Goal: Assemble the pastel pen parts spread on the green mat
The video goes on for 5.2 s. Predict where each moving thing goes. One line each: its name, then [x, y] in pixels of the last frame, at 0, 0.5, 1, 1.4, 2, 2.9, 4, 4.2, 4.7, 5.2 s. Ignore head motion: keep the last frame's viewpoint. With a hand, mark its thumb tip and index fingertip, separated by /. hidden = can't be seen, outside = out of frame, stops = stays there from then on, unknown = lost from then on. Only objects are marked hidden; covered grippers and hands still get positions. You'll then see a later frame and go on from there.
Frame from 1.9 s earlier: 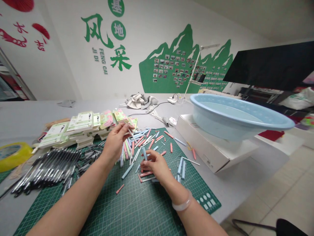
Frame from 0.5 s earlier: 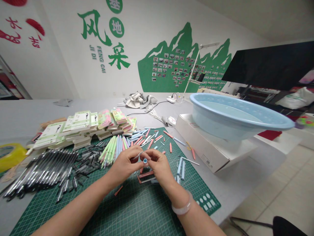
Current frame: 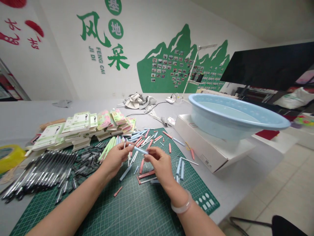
light blue pen barrel: [141, 151] [145, 155] [147, 155] [154, 150] [156, 150] [170, 145] [161, 148] [164, 156] hidden hidden
thin white pen refill: [125, 146] [130, 176] [131, 177] [130, 174] [133, 153] hidden [141, 144] [137, 152] [134, 153] [131, 150]
left hand: [134, 146]/[135, 146] [142, 157]/[143, 160] [143, 159]/[142, 161] [142, 157]/[142, 159] [139, 156]/[141, 156] [152, 154]/[153, 155] [151, 146]/[152, 144] [143, 157]/[144, 158] [141, 160]/[140, 160] [140, 157]/[138, 157]
right hand: [146, 156]/[146, 151] [150, 153]/[149, 146] [156, 148]/[156, 148] [163, 144]/[163, 141] [162, 145]/[163, 144] [175, 140]/[176, 140] [166, 145]/[167, 144] [165, 147]/[165, 145] [149, 163]/[148, 162] [150, 165]/[147, 165]

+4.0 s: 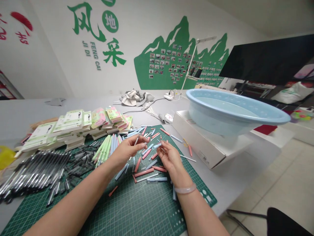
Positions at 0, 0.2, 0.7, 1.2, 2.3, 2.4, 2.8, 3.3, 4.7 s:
light blue pen barrel: [158, 146] [160, 154] hidden hidden [142, 168] [144, 166] [144, 167] [147, 170] [141, 153]
thin white pen refill: [136, 142] [132, 151] [129, 151] [125, 149] [115, 140] [114, 140] [119, 142] [124, 144] [129, 150]
left hand: [146, 144]/[147, 142] [138, 156]/[139, 157] [136, 158]/[136, 159] [135, 156]/[133, 156] [127, 141]/[125, 143] [128, 141]/[125, 143] [131, 145]/[128, 146] [132, 145]/[132, 150] [138, 151]/[138, 149]
right hand: [162, 143]/[164, 142] [161, 145]/[161, 143] [146, 162]/[144, 160] [146, 164]/[143, 163] [134, 159]/[132, 159] [135, 156]/[134, 155] [134, 156]/[134, 155] [134, 156]/[135, 155] [143, 148]/[142, 149]

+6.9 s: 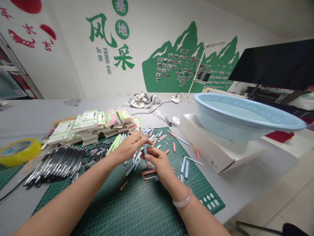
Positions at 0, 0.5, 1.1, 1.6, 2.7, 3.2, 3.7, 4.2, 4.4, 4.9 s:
light blue pen barrel: [145, 152] [145, 157] [146, 158] [146, 160] [148, 158] [148, 157] [157, 147] [158, 146] [157, 147] [150, 148]
thin white pen refill: [141, 136] [144, 138] [145, 141] [144, 141] [134, 142] [134, 142] [142, 149] [142, 150] [140, 150] [137, 145]
left hand: [147, 138]/[152, 143] [150, 143]/[156, 145] [146, 136]/[147, 142] [147, 136]/[144, 143] [136, 136]/[136, 144] [138, 137]/[136, 147] [149, 149]/[150, 155] [151, 152]/[148, 157] [151, 151]/[150, 153] [146, 145]/[147, 144]
right hand: [145, 155]/[143, 152] [146, 157]/[143, 151] [147, 156]/[144, 149] [147, 157]/[143, 152] [147, 158]/[147, 155] [147, 158]/[147, 155] [161, 144]/[163, 139] [161, 143]/[164, 140] [163, 143]/[165, 141] [155, 149]/[157, 148]

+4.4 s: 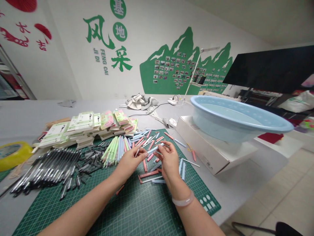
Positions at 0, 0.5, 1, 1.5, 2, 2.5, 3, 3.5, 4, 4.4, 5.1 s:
light blue pen barrel: [154, 149] [147, 150] [149, 146] [148, 146] [149, 147] [149, 145] [149, 141] [153, 143] [151, 143] [149, 150] [146, 149]
thin white pen refill: [137, 153] [134, 147] [130, 145] [130, 145] [130, 143] [134, 148] [134, 155] [135, 155] [134, 159] [140, 154] [137, 139]
left hand: [148, 154]/[147, 155] [142, 148]/[143, 146] [142, 144]/[142, 144] [143, 145]/[143, 142] [141, 145]/[141, 144] [145, 149]/[144, 149] [143, 148]/[145, 149] [146, 150]/[146, 151] [146, 151]/[144, 154] [152, 153]/[151, 147] [144, 141]/[144, 141]
right hand: [160, 145]/[162, 143] [152, 151]/[154, 150] [157, 147]/[159, 144] [155, 148]/[156, 145] [157, 146]/[153, 145] [153, 138]/[147, 138] [148, 141]/[146, 133] [155, 137]/[154, 132] [154, 138]/[154, 130] [153, 145]/[157, 143] [151, 150]/[151, 148]

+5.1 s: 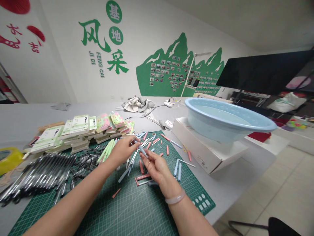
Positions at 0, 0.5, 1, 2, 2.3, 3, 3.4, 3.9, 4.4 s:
light blue pen barrel: [143, 151] [141, 150] [141, 149] [139, 156] hidden hidden hidden [135, 169] [135, 169]
thin white pen refill: [133, 141] [129, 140] [128, 140] [123, 145] [133, 148] [136, 150] [135, 151] [131, 148] [130, 149]
left hand: [141, 143]/[140, 144] [140, 143]/[139, 138] [140, 142]/[139, 136] [135, 147]/[136, 146] [140, 154]/[142, 149] [140, 157]/[142, 150] [140, 157]/[143, 149] [141, 150]/[142, 149] [142, 152]/[142, 151]
right hand: [147, 152]/[147, 150] [144, 154]/[145, 150] [144, 154]/[145, 151] [148, 150]/[147, 149] [147, 151]/[146, 148] [146, 154]/[141, 154] [143, 155]/[139, 154] [146, 153]/[146, 152] [150, 155]/[151, 149]

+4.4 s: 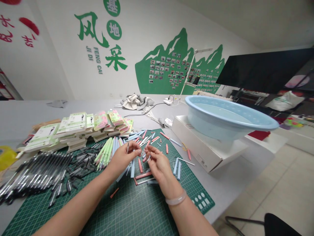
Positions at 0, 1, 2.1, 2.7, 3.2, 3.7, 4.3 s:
light blue pen barrel: [133, 168] hidden [130, 152] [134, 152] [143, 148] [147, 150] [149, 150]
thin white pen refill: [128, 148] [147, 152] [119, 146] [122, 150] [127, 148] [130, 152] [130, 143]
left hand: [141, 151]/[141, 150] [149, 160]/[148, 163] [131, 141]/[131, 145] [134, 143]/[133, 146] [140, 149]/[141, 149] [146, 155]/[146, 154] [137, 146]/[139, 148]
right hand: [149, 154]/[151, 148] [151, 152]/[153, 148] [150, 149]/[147, 147] [145, 154]/[141, 152] [154, 146]/[152, 144] [156, 145]/[150, 142] [156, 144]/[155, 138]

